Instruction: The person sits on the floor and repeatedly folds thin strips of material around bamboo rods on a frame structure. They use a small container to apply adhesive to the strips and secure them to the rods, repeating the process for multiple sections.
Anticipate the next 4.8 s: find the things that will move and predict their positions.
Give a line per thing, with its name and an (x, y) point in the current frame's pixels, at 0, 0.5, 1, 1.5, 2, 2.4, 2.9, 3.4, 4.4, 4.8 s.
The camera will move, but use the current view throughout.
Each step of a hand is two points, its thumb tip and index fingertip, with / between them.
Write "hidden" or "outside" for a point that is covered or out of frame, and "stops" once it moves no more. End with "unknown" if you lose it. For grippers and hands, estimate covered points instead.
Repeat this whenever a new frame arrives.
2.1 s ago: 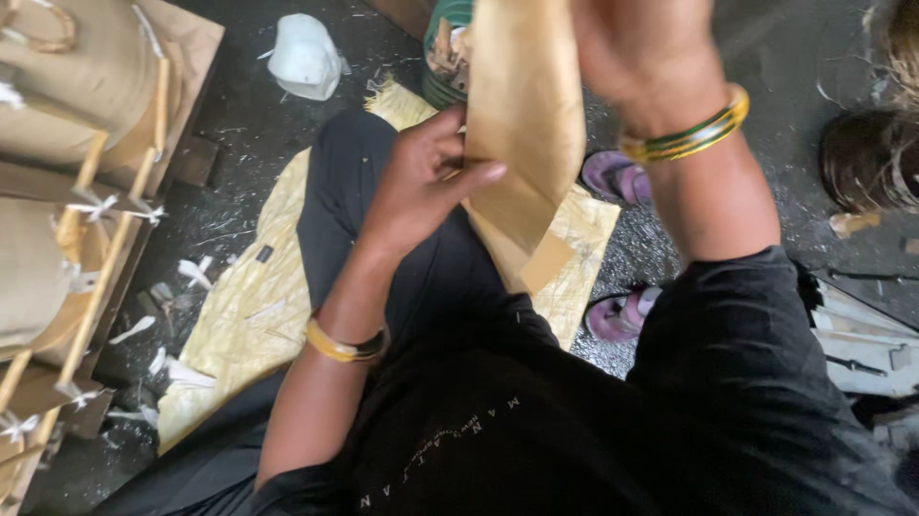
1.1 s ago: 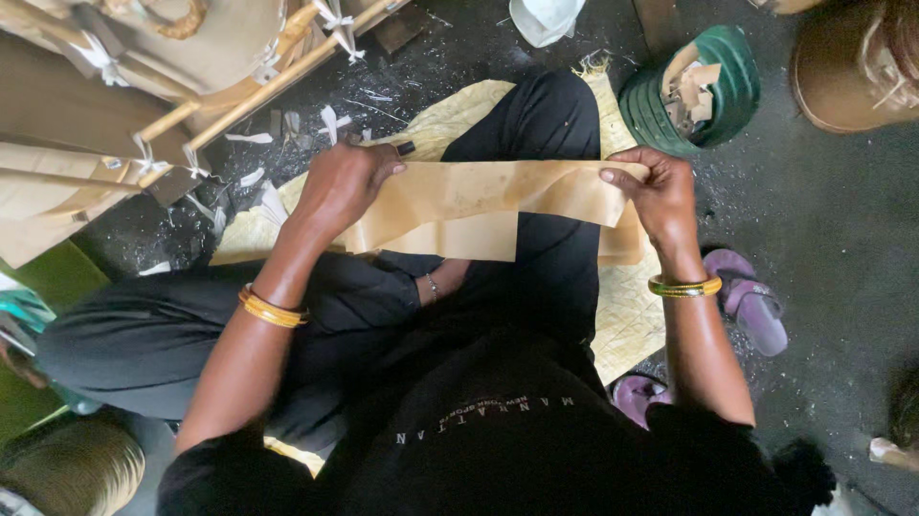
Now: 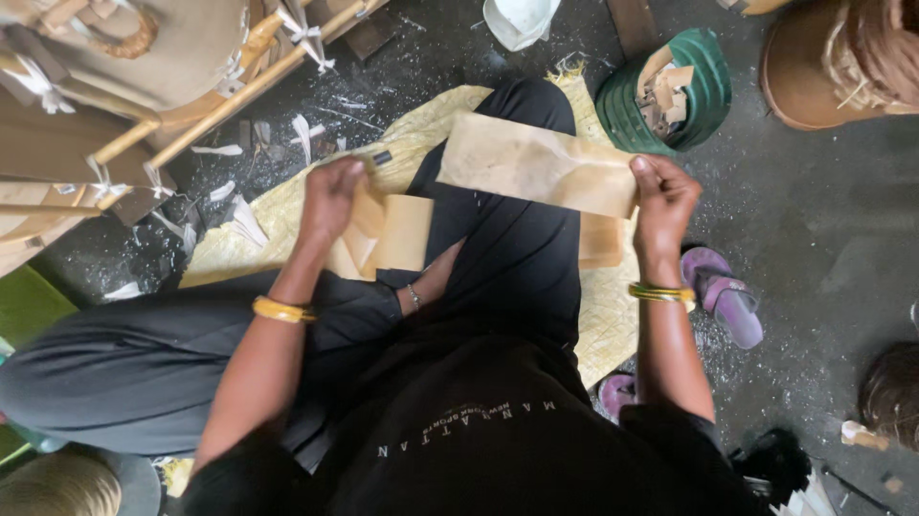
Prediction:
short brown paper strip: (538, 166) (521, 191) (509, 190) (517, 189) (525, 196) (528, 193) (531, 192) (535, 211) (248, 237) (174, 324)
long brown paper strip: (381, 234) (326, 241) stops
left hand: (380, 168)/(385, 168) (457, 183)/(447, 161) (436, 180)/(451, 169) (456, 187)/(454, 158) (451, 186)/(456, 180) (448, 200)/(466, 186) (476, 194)/(485, 188) (463, 221)/(479, 212) (221, 298)/(237, 266) (53, 295)/(60, 263)
right hand: (628, 163)/(623, 163) (616, 167)/(614, 163) (596, 199)/(597, 187) (595, 192)/(616, 169) (608, 199)/(607, 192) (619, 199)/(611, 189) (593, 182)/(605, 172) (599, 192)/(604, 184) (569, 48)/outside (391, 161)/(332, 127)

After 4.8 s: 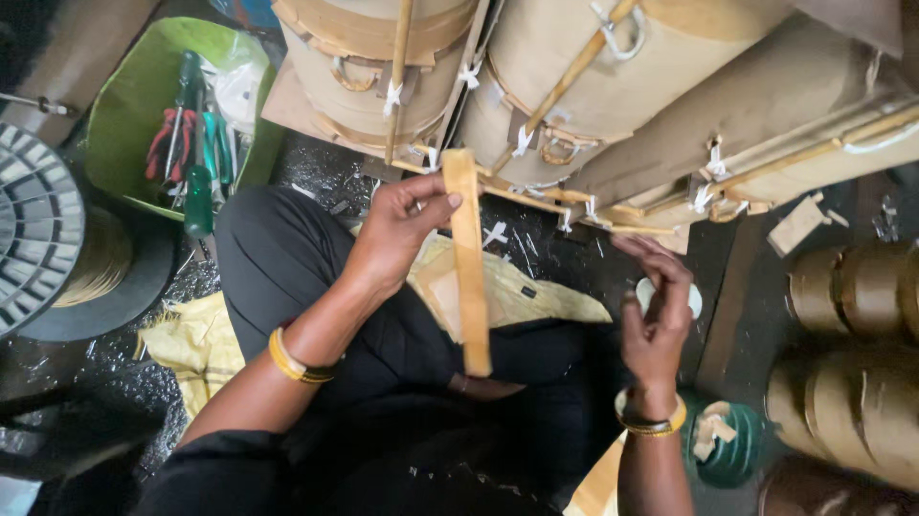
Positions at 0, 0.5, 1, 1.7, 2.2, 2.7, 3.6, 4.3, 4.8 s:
short brown paper strip: (468, 262) (418, 278) (546, 188) (590, 62) (599, 69) (590, 55) (534, 45) outside (512, 8)
left hand: (456, 199)/(469, 192) (459, 199)/(472, 173) (519, 111)/(520, 66) (560, 17)/outside (545, 18)/(547, 13) (560, 48)/(566, 30) (578, 70)/(556, 34) (560, 21)/(547, 22) (583, 45)/(585, 9)
right hand: (631, 300)/(641, 265) (501, 218)/(474, 189) (570, 126)/(564, 128) (597, 37)/(578, 51) (585, 94)/(594, 79) (600, 66)/(598, 67) outside/(560, 23) (604, 47)/(608, 12) (589, 56)/(596, 33)

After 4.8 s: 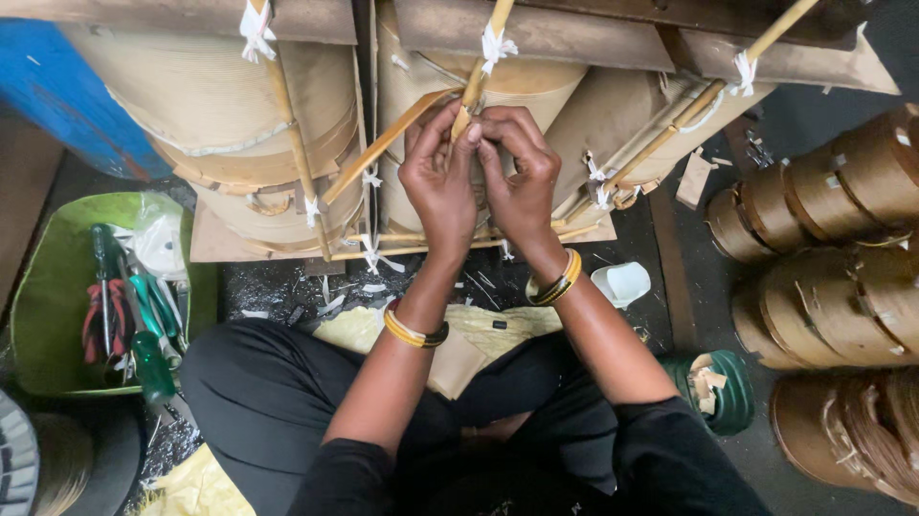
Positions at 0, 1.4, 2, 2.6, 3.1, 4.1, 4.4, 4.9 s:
short brown paper strip: (402, 125) (520, 91) (457, 201) (407, 130) (434, 74) (488, 117) (494, 126) (490, 141)
left hand: (470, 132)/(460, 105) (494, 104)/(485, 85) (458, 186)/(464, 120) (452, 125)/(450, 119) (475, 124)/(468, 100) (462, 131)/(466, 114) stops

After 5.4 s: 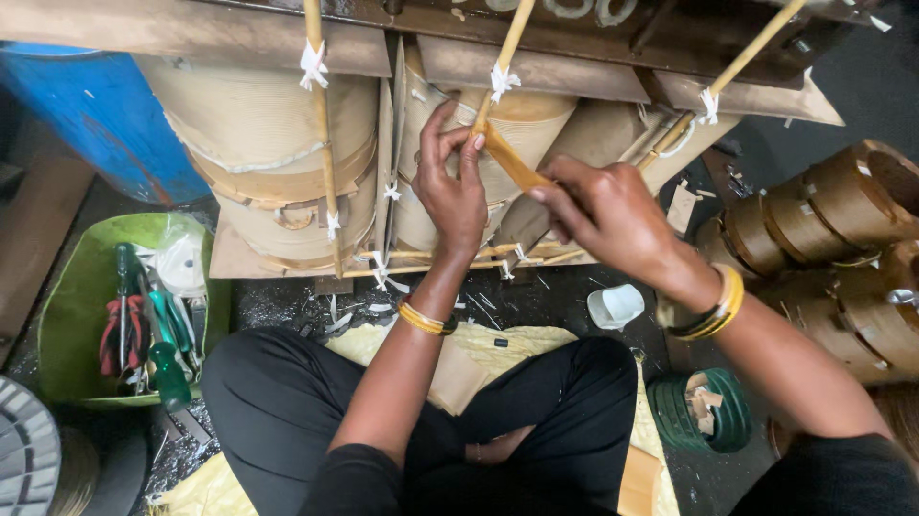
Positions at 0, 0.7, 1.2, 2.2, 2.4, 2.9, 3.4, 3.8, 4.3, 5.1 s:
short brown paper strip: (514, 162) (406, 134) (427, 109) (480, 125) (478, 127) (482, 133) (488, 143) (429, 113) (450, 150) (471, 119)
left hand: (475, 139)/(460, 117) (453, 133)/(460, 137) (462, 127)/(450, 129) (467, 136)/(461, 117) (467, 135)/(470, 119) (469, 137)/(462, 118) (465, 146)/(454, 119) (457, 130)/(457, 148) (440, 126)/(445, 132) (459, 127)/(452, 109)
right hand: (534, 184)/(547, 194) (496, 189)/(507, 158) (472, 119)/(484, 119) (485, 147)/(492, 106) (487, 149)/(491, 106) (492, 150)/(499, 126) (497, 143)/(511, 164) (510, 225)/(510, 224) (602, 322)/(631, 299) (613, 312)/(631, 286)

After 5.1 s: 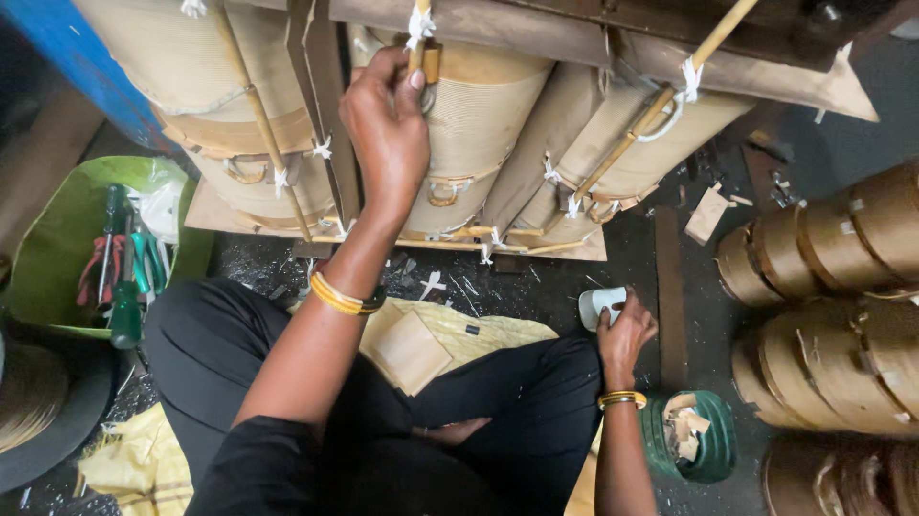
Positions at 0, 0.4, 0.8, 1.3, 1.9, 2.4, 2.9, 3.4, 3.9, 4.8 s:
short brown paper strip: (429, 64) (442, 72) (439, 77) (434, 85) (420, 79) (409, 74) (420, 82) (432, 89) hidden hidden
left hand: (415, 72)/(409, 50) (425, 64)/(444, 71) (439, 77)/(457, 82) (438, 69)/(448, 63) (411, 90)/(414, 77) (415, 72)/(416, 75) (417, 99)/(412, 77) (427, 94)/(437, 81) (397, 93)/(396, 72) (401, 122)/(399, 82)
right hand: (602, 307)/(627, 283) (505, 173)/(509, 151) (441, 118)/(406, 90) (428, 124)/(421, 120) (391, 99)/(374, 86) (432, 107)/(429, 103) (415, 90)/(390, 73) (452, 114)/(439, 93) (407, 92)/(409, 77) (431, 103)/(432, 93)

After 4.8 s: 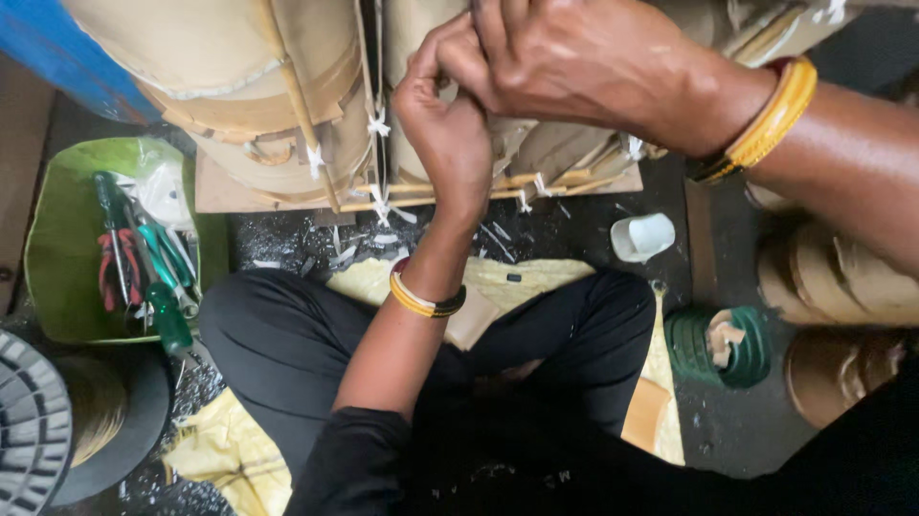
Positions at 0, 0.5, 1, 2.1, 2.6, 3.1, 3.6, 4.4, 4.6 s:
long brown paper strip: (470, 320) (470, 320) (463, 306) (494, 300) (462, 287) (481, 302) stops
short brown paper strip: hidden hidden hidden (593, 312) (589, 319) (620, 321) (600, 312) (586, 328) (586, 328)
right hand: (519, 45)/(523, 32) (527, 208)/(537, 209) (464, 292)/(457, 275) (658, 317)/(651, 308) (659, 328)/(649, 321) (689, 343)/(679, 333) (666, 339)/(659, 330) (650, 363)/(649, 355) (649, 359)/(644, 350)

